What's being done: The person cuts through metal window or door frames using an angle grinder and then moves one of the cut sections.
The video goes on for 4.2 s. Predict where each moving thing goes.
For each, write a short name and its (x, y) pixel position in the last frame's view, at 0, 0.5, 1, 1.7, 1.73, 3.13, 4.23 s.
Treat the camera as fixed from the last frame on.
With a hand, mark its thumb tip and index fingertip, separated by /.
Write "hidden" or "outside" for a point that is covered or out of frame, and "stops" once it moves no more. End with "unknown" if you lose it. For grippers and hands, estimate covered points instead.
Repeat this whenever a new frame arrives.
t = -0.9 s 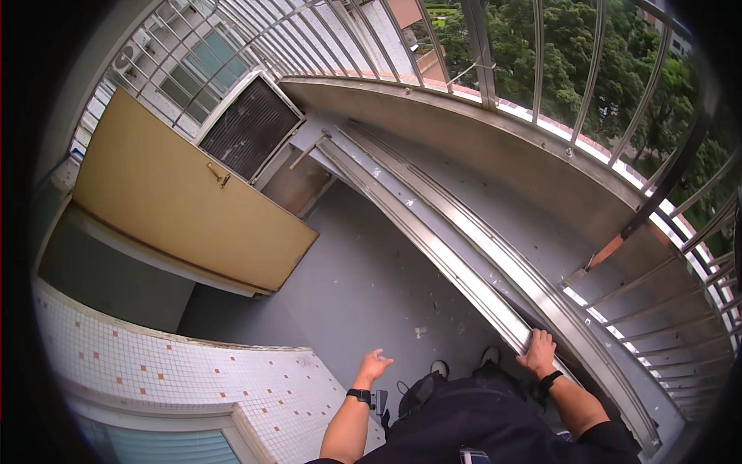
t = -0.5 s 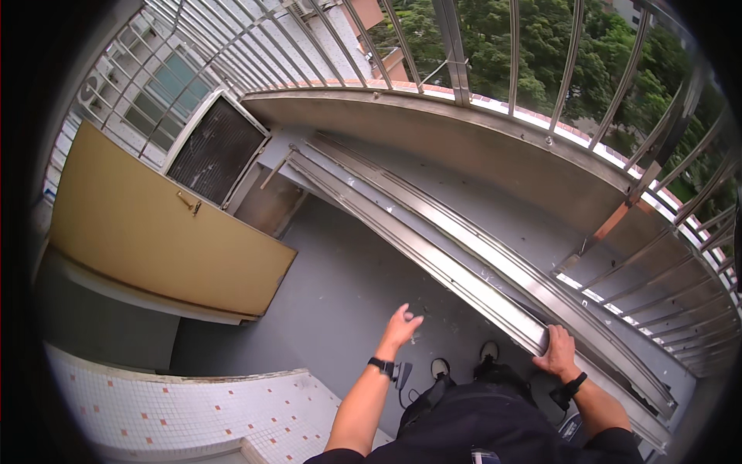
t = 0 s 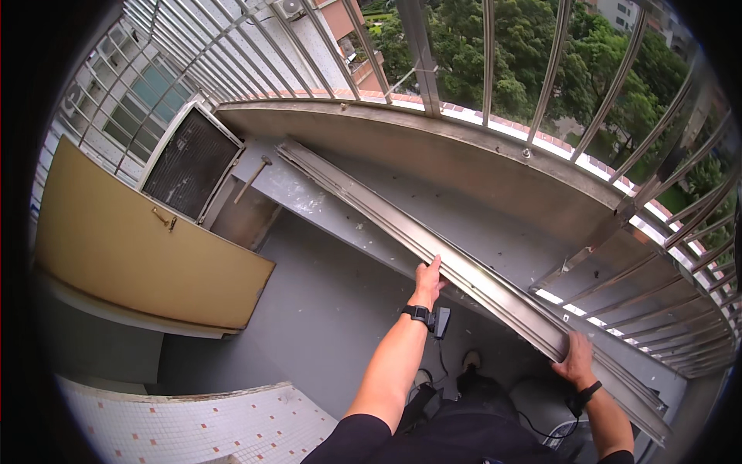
long aluminum frame section: (458, 273) (463, 277) (471, 276) (466, 282) (468, 280) (346, 381) (263, 361)
left hand: (438, 253)/(440, 257) (440, 259)/(436, 269) (452, 252)/(447, 259) (442, 259)/(444, 262) (443, 258)/(446, 261) (351, 380)/(362, 378) (232, 362)/(238, 361)
right hand: (555, 363)/(569, 332) (552, 355)/(565, 322) (558, 357)/(570, 324) (539, 349)/(550, 319) (540, 349)/(552, 320) outside/(495, 462) (259, 371)/(266, 350)

